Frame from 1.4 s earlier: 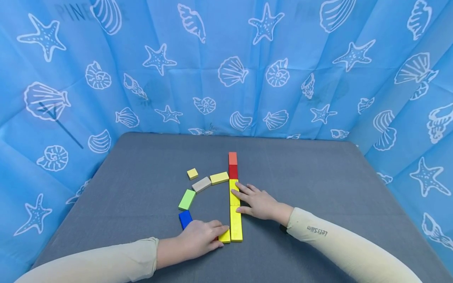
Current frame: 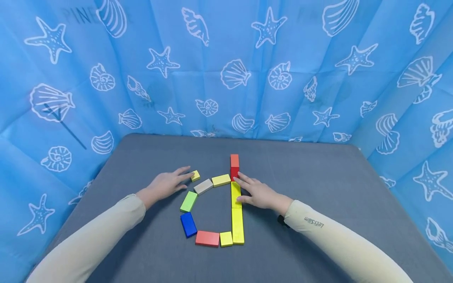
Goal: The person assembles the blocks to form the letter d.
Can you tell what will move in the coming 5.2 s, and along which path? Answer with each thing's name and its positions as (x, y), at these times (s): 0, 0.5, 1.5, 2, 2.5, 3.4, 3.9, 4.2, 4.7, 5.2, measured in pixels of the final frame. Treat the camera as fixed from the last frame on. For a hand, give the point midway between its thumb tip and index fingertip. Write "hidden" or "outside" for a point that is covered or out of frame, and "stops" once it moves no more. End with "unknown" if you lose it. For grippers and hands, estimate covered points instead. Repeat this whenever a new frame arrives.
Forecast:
small yellow square block: (195, 175) (195, 175) (195, 175) (195, 175) (195, 175) (195, 175) (194, 177) (191, 181) (211, 223) hidden
left hand: (195, 181) (199, 180) (217, 208) (228, 247) (225, 232) (200, 181) (198, 179) (196, 186) (216, 229) unknown

